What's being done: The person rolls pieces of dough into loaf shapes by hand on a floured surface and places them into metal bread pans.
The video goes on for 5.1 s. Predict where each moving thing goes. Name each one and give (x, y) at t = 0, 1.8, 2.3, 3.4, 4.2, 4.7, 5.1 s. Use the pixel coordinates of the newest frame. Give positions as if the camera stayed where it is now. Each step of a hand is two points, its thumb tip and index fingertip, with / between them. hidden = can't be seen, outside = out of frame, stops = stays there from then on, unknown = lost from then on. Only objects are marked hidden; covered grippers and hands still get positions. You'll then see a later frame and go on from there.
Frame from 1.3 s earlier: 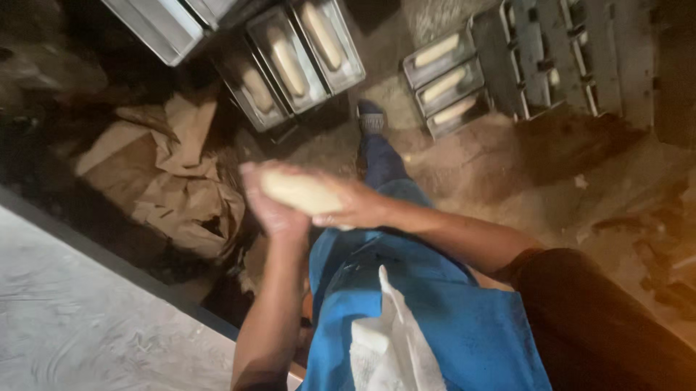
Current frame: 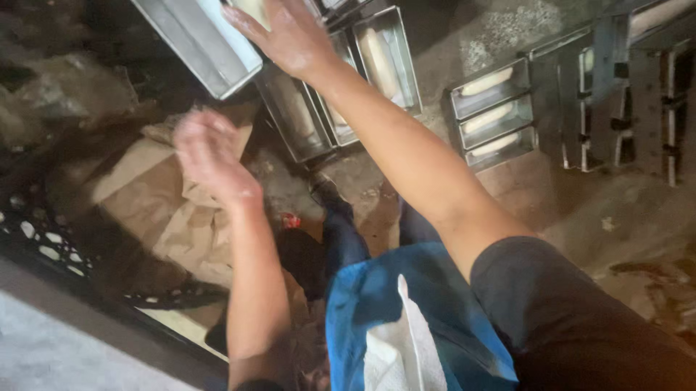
shaped dough loaf: (252, 11) hidden hidden hidden outside hidden hidden
three-loaf metal pan filled with dough: (340, 87) (498, 126) (506, 125) (506, 125) (506, 125) (506, 125) hidden
stack of empty three-loaf metal pans: hidden (341, 89) (341, 89) (363, 120) (401, 95) outside outside
left hand: (201, 126)/(200, 120) (490, 83)/(491, 75) (331, 135)/(326, 136) (298, 117)/(304, 125) (243, 168)/(263, 163) (130, 68)/(161, 73) (141, 178)/(166, 164)
right hand: (241, 25)/outside (510, 175)/(523, 178) (431, 145)/(434, 138) (424, 56)/(425, 60) outside outside outside

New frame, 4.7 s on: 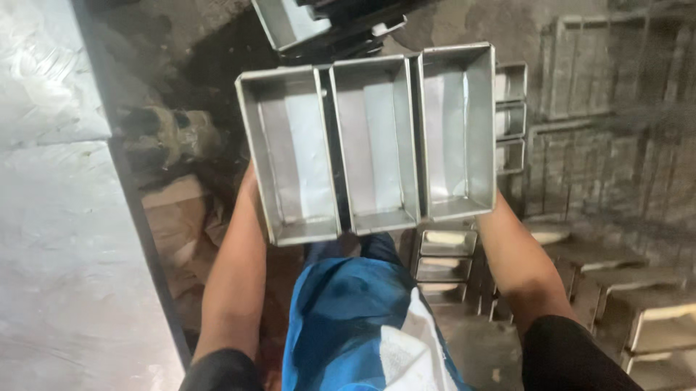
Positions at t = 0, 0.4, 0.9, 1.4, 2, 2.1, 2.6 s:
stack of empty three-loaf metal pans: (373, 144) (392, 101) (354, 164) stops
left hand: (261, 135)/(267, 141) (240, 205)/(248, 200) outside outside outside outside outside
right hand: (479, 162)/(473, 160) (489, 127)/(482, 124) (121, 227)/(119, 216) outside outside outside outside

